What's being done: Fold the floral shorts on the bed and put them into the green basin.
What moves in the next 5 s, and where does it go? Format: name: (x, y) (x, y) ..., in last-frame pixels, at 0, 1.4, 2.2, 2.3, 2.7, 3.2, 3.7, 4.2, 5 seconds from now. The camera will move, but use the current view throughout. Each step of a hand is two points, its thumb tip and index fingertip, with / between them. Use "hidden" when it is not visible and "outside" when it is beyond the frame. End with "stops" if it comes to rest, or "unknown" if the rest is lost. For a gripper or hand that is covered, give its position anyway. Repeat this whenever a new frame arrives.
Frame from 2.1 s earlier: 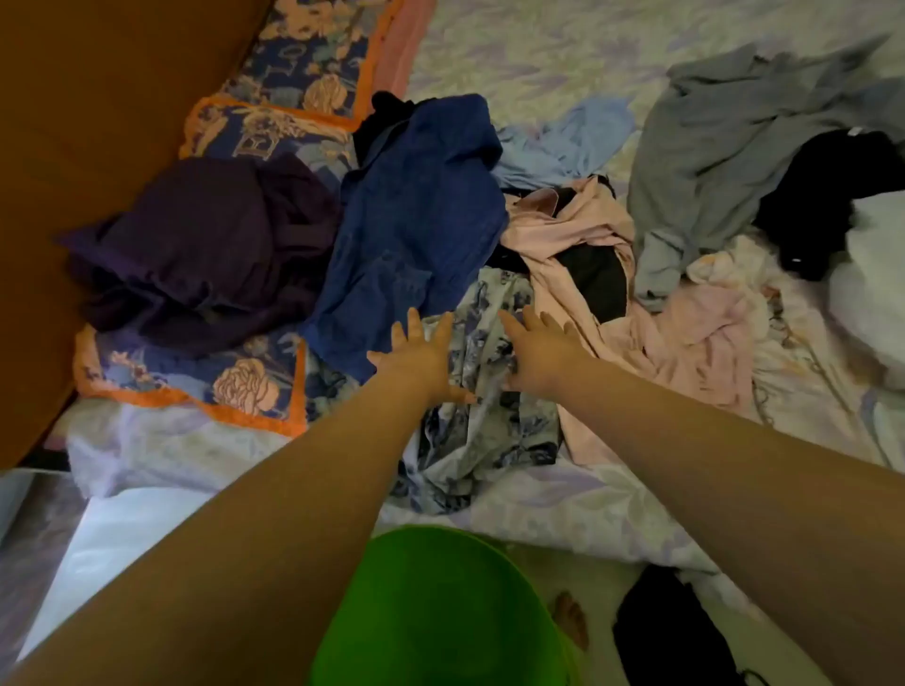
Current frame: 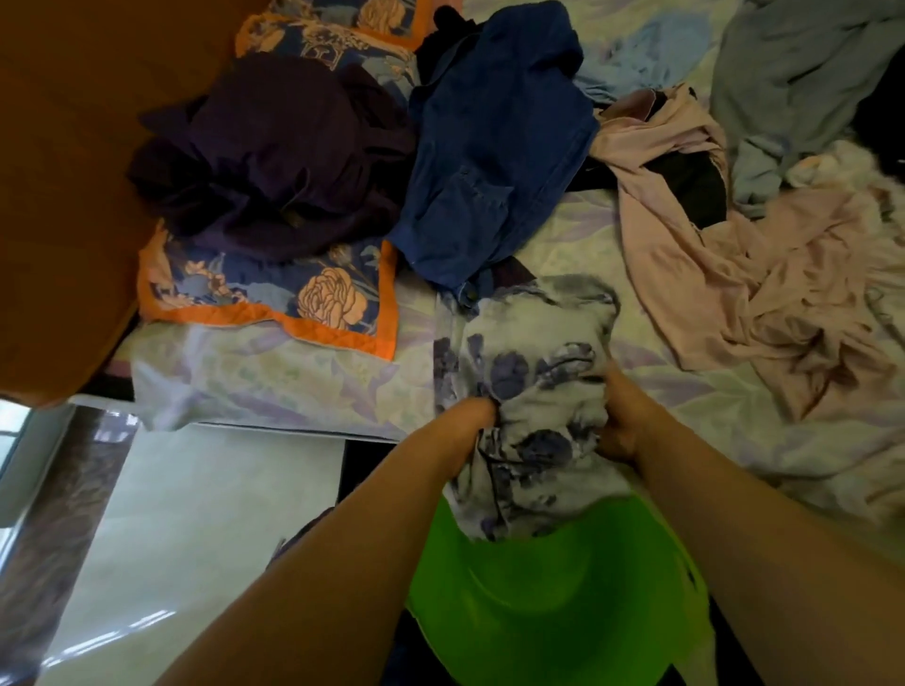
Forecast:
gray floral shorts: (534, 410) (621, 627) (541, 595) (543, 597) (530, 562) (511, 530) (540, 469) (535, 555) (537, 538)
left hand: (488, 416)/(493, 436) outside/(653, 630) outside outside (356, 610)/(310, 610) (531, 621)/(522, 634) (481, 607)/(459, 402) outside (489, 599)/(484, 568)
right hand: (579, 347)/(541, 371) outside/(677, 647) outside/(807, 639) (852, 680)/(840, 637) (780, 628)/(848, 618) (577, 665)/(542, 609) (693, 536)/(656, 549) outside (597, 573)/(576, 547)

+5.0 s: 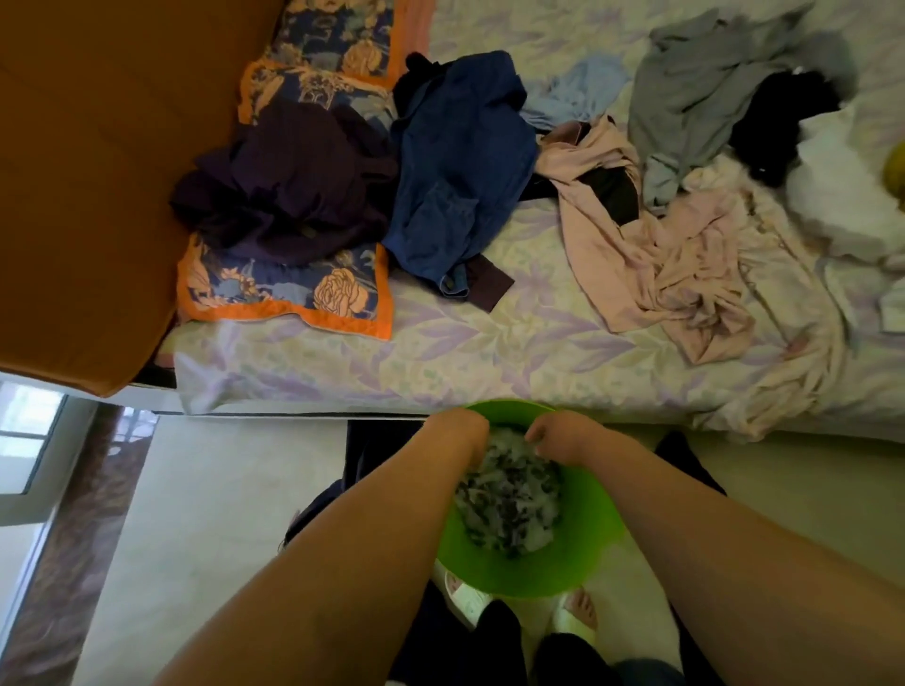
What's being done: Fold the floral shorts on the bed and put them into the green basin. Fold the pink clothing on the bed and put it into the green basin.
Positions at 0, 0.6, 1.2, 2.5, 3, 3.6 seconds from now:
pink garment with dark collar: (651, 252) (651, 252) (665, 218) (652, 243) (617, 272) (562, 153)
left hand: (473, 464)/(469, 451) (606, 333)/(604, 313) (662, 245)/(646, 229) (608, 232)/(604, 228) (614, 137)/(590, 117) (481, 166)/(427, 85)
right hand: (540, 441)/(529, 434) (619, 338)/(605, 339) (657, 245)/(652, 230) (643, 186)/(641, 197) (658, 109)/(661, 127) outside

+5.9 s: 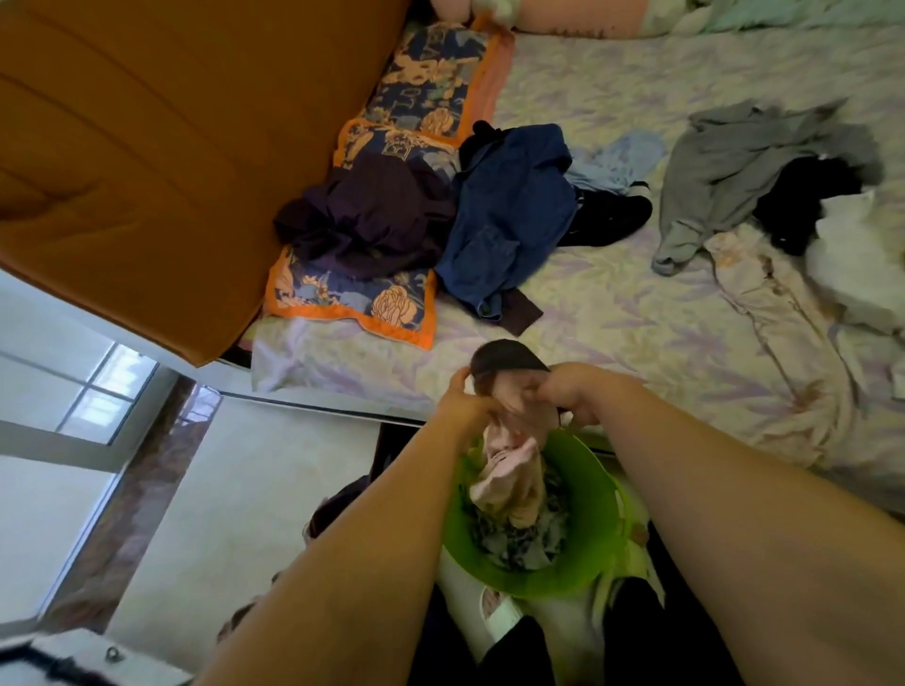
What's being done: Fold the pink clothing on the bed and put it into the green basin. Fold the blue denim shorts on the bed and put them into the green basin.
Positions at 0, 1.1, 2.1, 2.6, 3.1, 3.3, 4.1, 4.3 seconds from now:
pink garment with dark collar: (511, 446) (509, 473) stops
blue denim garment: (506, 215) (506, 215) (522, 176) (521, 160) (538, 147) (541, 156) (512, 258) (508, 222)
left hand: (502, 408)/(488, 378) (512, 380)/(491, 360) (529, 246)/(520, 244) (543, 230)/(511, 214) (510, 199)/(503, 197) (523, 203)/(527, 198) unknown
right hand: (523, 394)/(533, 392) (514, 379)/(532, 361) (547, 236)/(546, 234) (536, 193)/(533, 186) (541, 187)/(531, 186) (545, 198)/(541, 194) (581, 219)/(596, 257) (568, 186)/(563, 223)

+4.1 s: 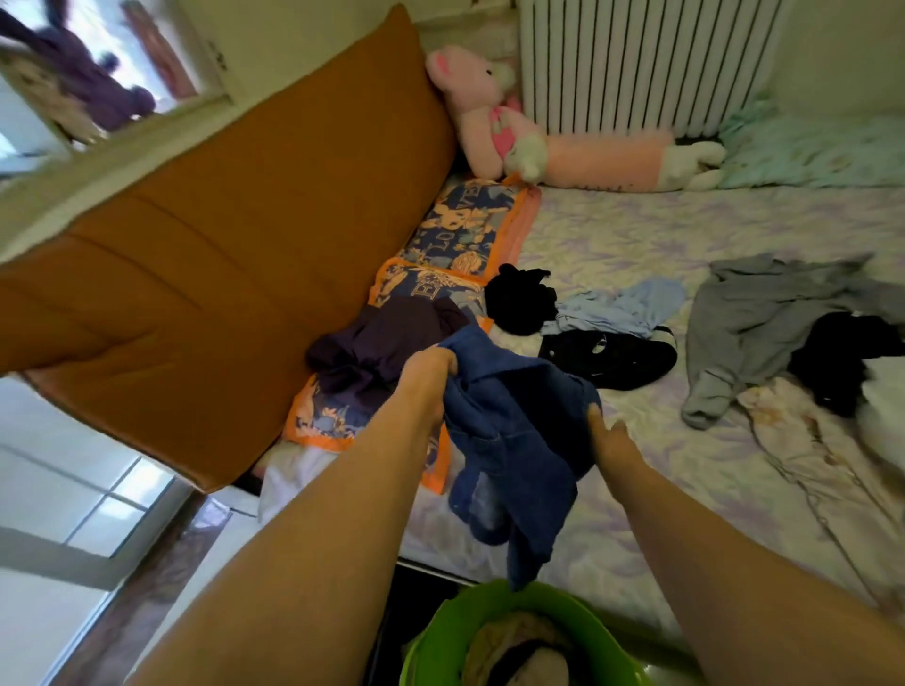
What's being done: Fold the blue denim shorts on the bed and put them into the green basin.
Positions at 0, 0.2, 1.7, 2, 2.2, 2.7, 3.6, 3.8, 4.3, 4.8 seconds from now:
blue denim garment: (516, 438) (505, 420) (492, 489) (477, 492) (473, 493) (456, 521) outside outside outside (525, 683)
right hand: (589, 399)/(610, 432) (570, 378)/(569, 405) (564, 370)/(580, 361) (490, 357)/(502, 365) (515, 382)/(518, 382) (434, 423)/(433, 406) (425, 535)/(416, 545) (444, 556)/(438, 553) (496, 623)/(503, 633) (477, 576)/(471, 584)

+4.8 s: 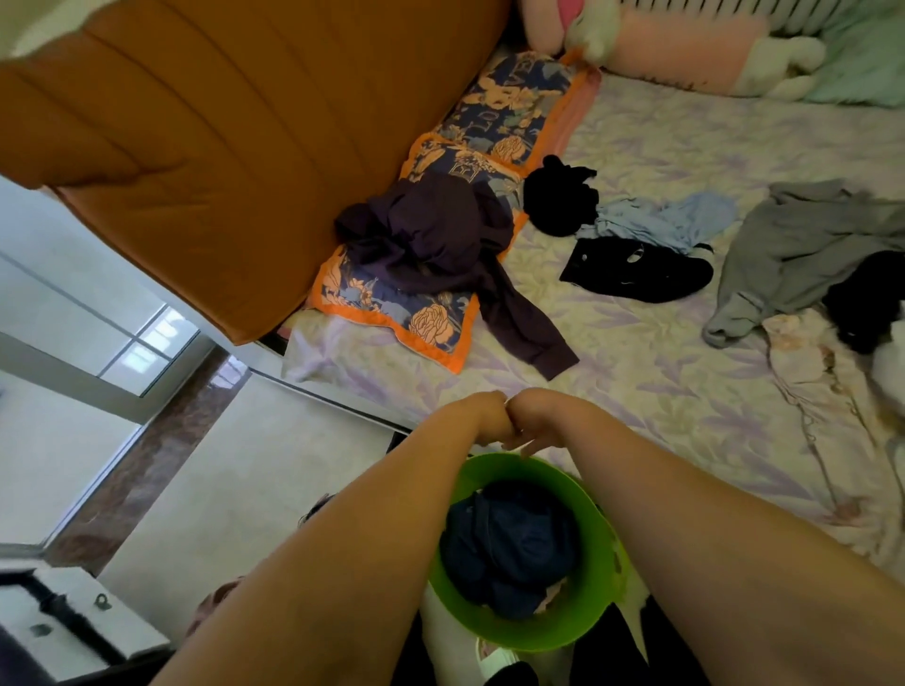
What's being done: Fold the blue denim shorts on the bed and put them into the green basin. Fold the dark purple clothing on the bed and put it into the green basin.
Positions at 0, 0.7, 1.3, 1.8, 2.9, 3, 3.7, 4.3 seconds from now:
dark purple garment: (431, 236) (431, 236) (438, 234) (457, 224) (491, 233) (499, 228) (497, 236) (514, 240)
left hand: (511, 437)/(504, 411) (505, 275)/(496, 264) (467, 280)/(448, 267) (481, 253)/(428, 209) (413, 93)/(443, 99) (420, 86)/(452, 91) (473, 27)/(479, 65) (458, 71)/(438, 99)
right hand: (508, 424)/(500, 431) (516, 254)/(506, 258) (463, 241)/(468, 247) (472, 204)/(475, 204) (579, 96)/(577, 107) (610, 69)/(600, 92) (626, 131)/(623, 116) (569, 186)/(555, 198)

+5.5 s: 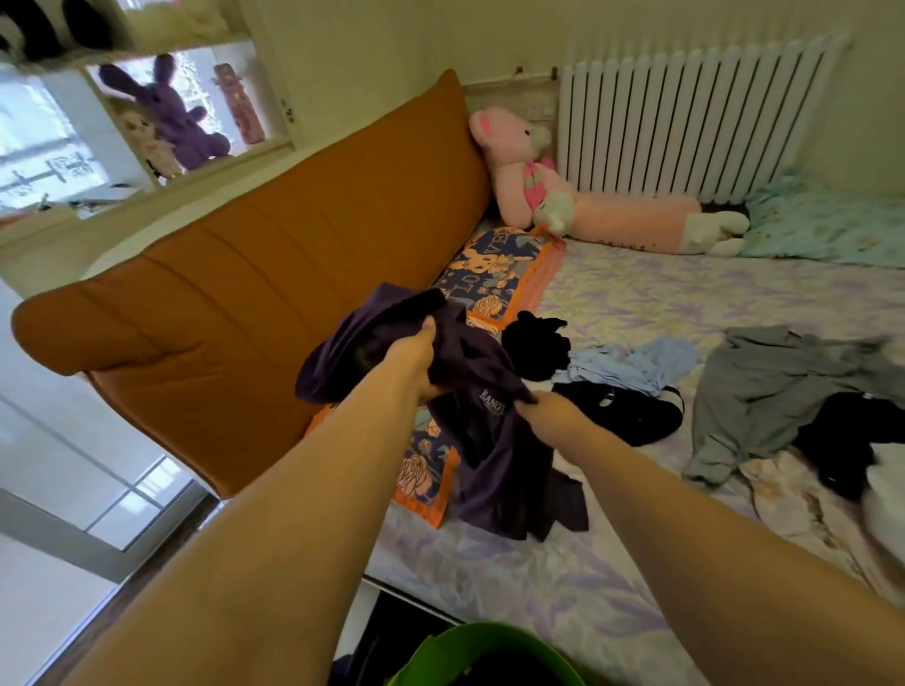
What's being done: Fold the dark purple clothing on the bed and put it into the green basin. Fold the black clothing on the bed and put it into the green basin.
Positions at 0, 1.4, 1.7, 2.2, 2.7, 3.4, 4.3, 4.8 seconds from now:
dark purple garment: (467, 396) (478, 458) (468, 493) (470, 615) (494, 659) outside outside outside
left hand: (439, 318)/(438, 347) (400, 388)/(400, 388) (424, 421)/(428, 422) (436, 531)/(437, 538) (472, 621)/(469, 627) (457, 685)/(437, 615) (466, 637)/(451, 584) (504, 520)/(490, 481)
right hand: (513, 401)/(508, 409) (437, 359)/(447, 344) (423, 503)/(434, 445) (444, 615)/(442, 591) (467, 676)/(470, 648) (493, 680)/(485, 680) (480, 622)/(484, 625) (510, 516)/(515, 520)

